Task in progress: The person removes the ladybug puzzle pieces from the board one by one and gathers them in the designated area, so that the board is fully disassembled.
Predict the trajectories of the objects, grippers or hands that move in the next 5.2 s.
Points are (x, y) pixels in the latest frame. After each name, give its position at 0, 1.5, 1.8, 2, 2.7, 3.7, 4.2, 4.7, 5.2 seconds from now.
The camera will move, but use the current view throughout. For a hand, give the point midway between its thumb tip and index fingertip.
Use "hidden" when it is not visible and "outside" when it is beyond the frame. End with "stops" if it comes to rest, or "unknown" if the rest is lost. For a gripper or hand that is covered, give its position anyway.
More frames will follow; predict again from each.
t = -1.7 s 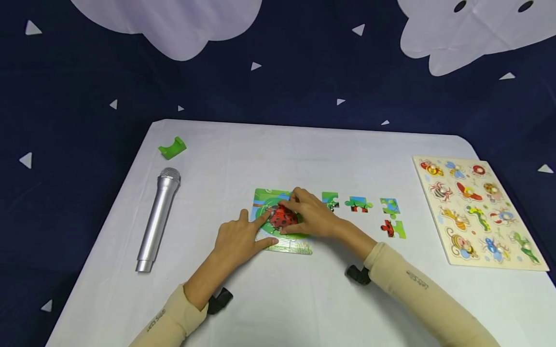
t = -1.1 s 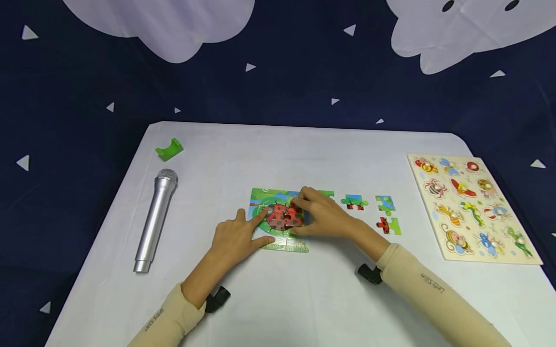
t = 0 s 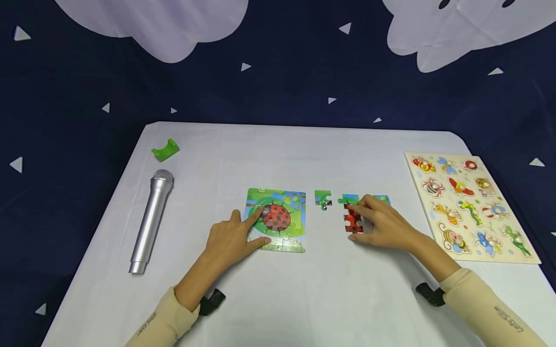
green puzzle piece with ladybug face: (258, 214) (259, 216) (259, 217) (259, 216) (255, 216) (308, 215) (326, 221) (329, 220) (332, 220)
left hand: (266, 226) (254, 227) (254, 226) (253, 226) (253, 227) (253, 227) (253, 227) (259, 230) (271, 240)
right hand: (351, 224) (263, 222) (263, 222) (262, 222) (259, 226) (309, 220) (329, 229) (302, 231) (293, 236)

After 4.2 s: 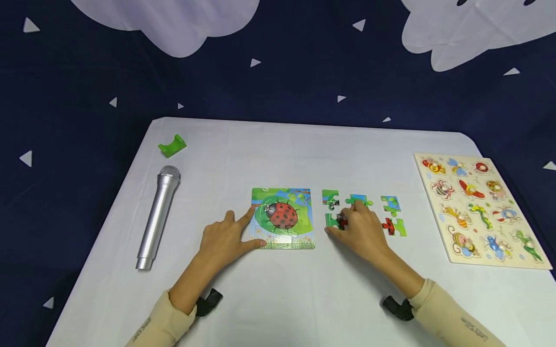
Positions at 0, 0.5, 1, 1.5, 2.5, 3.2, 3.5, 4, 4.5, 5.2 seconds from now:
light green grassy corner puzzle piece: (302, 234) (302, 234) (302, 234) (302, 233) (303, 232) (302, 231) (315, 229) (370, 244) (400, 250) (399, 249)
left hand: (260, 226) (266, 229) (278, 239) (278, 238) (278, 238) (278, 238) (278, 239) (278, 239) (279, 238) (271, 239)
right hand: (337, 229) (309, 231) (300, 235) (299, 234) (302, 237) (300, 229) (316, 231) (372, 244) (400, 254) (360, 243)

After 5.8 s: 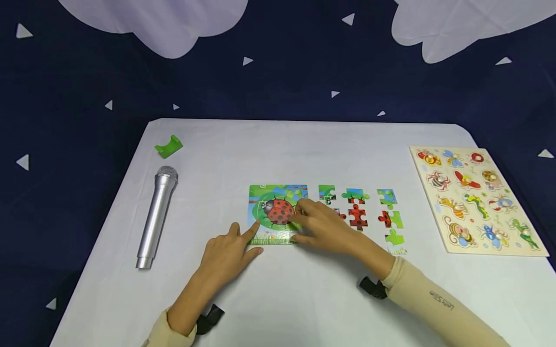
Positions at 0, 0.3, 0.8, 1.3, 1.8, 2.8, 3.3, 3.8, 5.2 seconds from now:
green and white grassy edge puzzle piece: (278, 232) (278, 232) (278, 231) (279, 231) (283, 229) (341, 240) (362, 244) (361, 245) (364, 241)
right hand: (292, 232) (288, 232) (287, 232) (289, 231) (293, 230) (350, 242) (371, 246) (370, 246) (268, 229)

